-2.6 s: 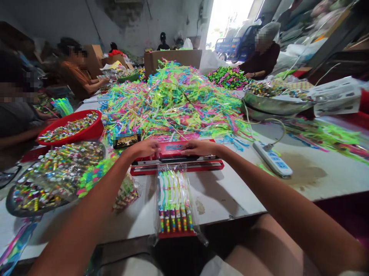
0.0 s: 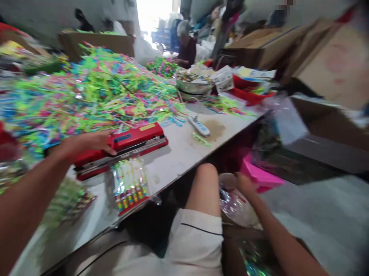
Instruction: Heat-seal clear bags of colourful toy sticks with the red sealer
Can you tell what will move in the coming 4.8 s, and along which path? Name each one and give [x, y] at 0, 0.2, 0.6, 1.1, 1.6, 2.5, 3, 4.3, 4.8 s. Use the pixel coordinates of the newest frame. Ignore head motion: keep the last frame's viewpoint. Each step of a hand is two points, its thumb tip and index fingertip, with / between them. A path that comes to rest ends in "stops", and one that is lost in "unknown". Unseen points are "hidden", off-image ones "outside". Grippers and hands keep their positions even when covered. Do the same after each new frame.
clear bag of colourful toy sticks: [129, 184] [129, 184] [127, 188] [202, 200] outside [255, 274] [250, 258] [241, 254] [241, 254]
left hand: [113, 129]/[104, 135] [104, 151]/[97, 153] [120, 197]/[124, 202] [211, 247]/[198, 208] [237, 271]/[237, 270] [237, 266]/[232, 272] [216, 264]/[213, 270] unknown
right hand: [227, 168]/[228, 171] [200, 162]/[199, 161] [130, 196]/[135, 187] [218, 263]/[220, 210] outside outside outside/[271, 271] unknown

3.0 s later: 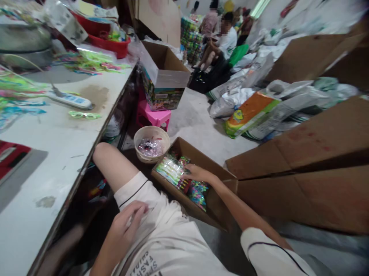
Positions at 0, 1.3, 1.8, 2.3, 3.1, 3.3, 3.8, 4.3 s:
clear bag of colourful toy sticks: hidden hidden hidden hidden outside outside outside [26, 263]

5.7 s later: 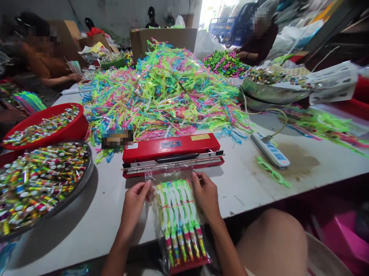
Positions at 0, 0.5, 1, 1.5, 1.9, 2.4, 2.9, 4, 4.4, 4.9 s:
clear bag of colourful toy sticks: [180, 221] [178, 218] [177, 215] [177, 216] [176, 212] [175, 216] [174, 216] [157, 226] stops
left hand: [153, 181]/[153, 187] [150, 176]/[151, 182] [151, 173]/[152, 177] [149, 172]/[151, 176] [148, 175]/[150, 178] [149, 161]/[154, 162] [140, 161]/[140, 164] [146, 160]/[145, 160] [148, 154]/[141, 155] [145, 152]/[141, 155]
right hand: [193, 173]/[191, 176] [194, 166]/[192, 172] [196, 169]/[194, 178] [198, 163]/[195, 171] [193, 167]/[191, 174] [198, 180]/[197, 183] [193, 183]/[192, 187] [156, 155]/[152, 160] [162, 154]/[158, 157] [169, 152]/[169, 155]

